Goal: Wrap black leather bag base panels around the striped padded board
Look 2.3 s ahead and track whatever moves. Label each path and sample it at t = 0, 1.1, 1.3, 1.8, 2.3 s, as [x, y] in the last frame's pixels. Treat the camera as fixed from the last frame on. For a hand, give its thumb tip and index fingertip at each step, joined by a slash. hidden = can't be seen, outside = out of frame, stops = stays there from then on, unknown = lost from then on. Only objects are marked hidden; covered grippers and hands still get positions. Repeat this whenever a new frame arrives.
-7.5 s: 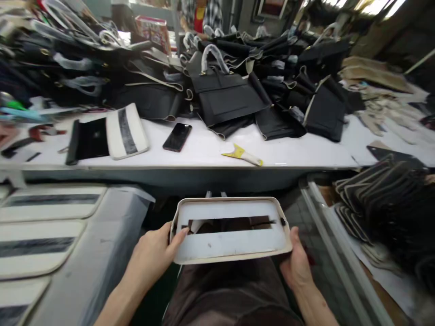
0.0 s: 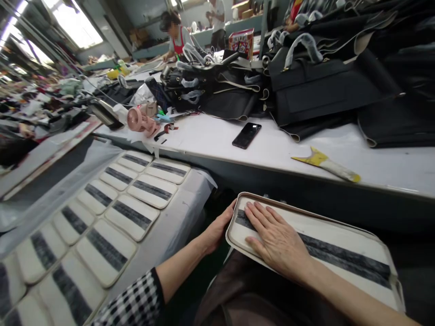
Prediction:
black leather bag with cream-lined rim: [306, 263] [313, 263] [315, 263] [314, 254] [304, 257]
left hand: [233, 208]/[240, 200] [238, 212]/[241, 204] stops
right hand: [250, 236]/[245, 209] [249, 237]/[246, 210] [250, 237]/[247, 209] [250, 235]/[248, 204] [249, 245]/[251, 202]

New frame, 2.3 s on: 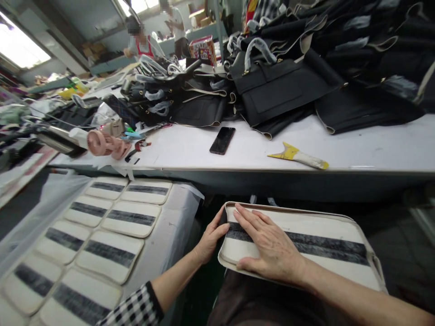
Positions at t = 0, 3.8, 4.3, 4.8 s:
black leather bag with cream-lined rim: [296, 258] [311, 253] [309, 255] [302, 261]
left hand: [228, 224]/[226, 205] [359, 280]/[389, 270] [360, 282]/[387, 271] [361, 284]/[374, 267]

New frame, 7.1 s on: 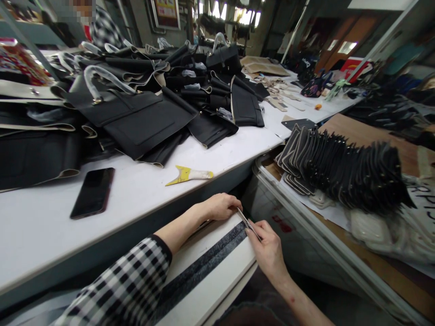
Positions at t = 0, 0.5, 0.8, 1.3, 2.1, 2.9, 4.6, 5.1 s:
black leather bag with cream-lined rim: [211, 281] [210, 281] [210, 279] [208, 281] [206, 301] [202, 293] hidden hidden
cream padded board with dark stripe: [200, 268] [202, 267] [202, 266] [199, 267] [197, 279] [193, 278] hidden hidden
left hand: [234, 211]/[242, 215] [234, 213]/[242, 214] [233, 213]/[242, 214] [231, 213]/[244, 217] [229, 253]/[234, 246] [247, 248]/[251, 229] unknown
right hand: [249, 229]/[244, 225] [249, 230]/[245, 226] [250, 232]/[246, 222] [242, 238]/[241, 226] [243, 227]/[247, 225] [248, 226]/[247, 226] unknown

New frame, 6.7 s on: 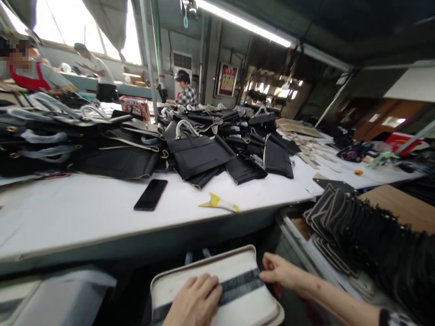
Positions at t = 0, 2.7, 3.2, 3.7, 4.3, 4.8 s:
black leather bag with cream-lined rim: [217, 299] [204, 276] [215, 302] outside outside outside
cream padded board with dark stripe: [217, 294] [238, 281] [221, 296] [219, 303] [216, 306] [212, 312]
left hand: [216, 307]/[225, 294] [234, 271]/[237, 259] [231, 278]/[240, 256] [231, 278]/[234, 278] [173, 286]/[182, 277] [170, 287]/[179, 277]
right hand: [261, 279]/[268, 273] [202, 266]/[204, 268] [214, 229]/[217, 248] [210, 232]/[216, 248] [201, 248]/[214, 258] [181, 262]/[193, 274]

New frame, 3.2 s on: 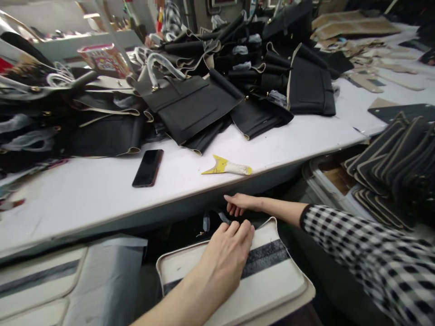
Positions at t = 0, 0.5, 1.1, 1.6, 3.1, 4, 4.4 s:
black leather bag with cream-lined rim: [228, 272] [233, 304] [230, 311] [225, 312] [218, 304] [223, 290] [228, 287]
cream padded board with dark stripe: [231, 274] [228, 285] [227, 281] [222, 288] [217, 286] [223, 275] [226, 275]
left hand: [242, 254]/[254, 229] [240, 261]/[246, 257] [175, 267]/[187, 253] [171, 270]/[183, 254] [171, 241]/[171, 253] [179, 257]/[172, 256] [198, 248]/[191, 238]
right hand: [223, 195]/[229, 213] [213, 205]/[225, 218] [204, 224]/[223, 228] [184, 239]/[204, 243] [165, 265]/[167, 254] [241, 233]/[233, 227] [239, 233]/[234, 224]

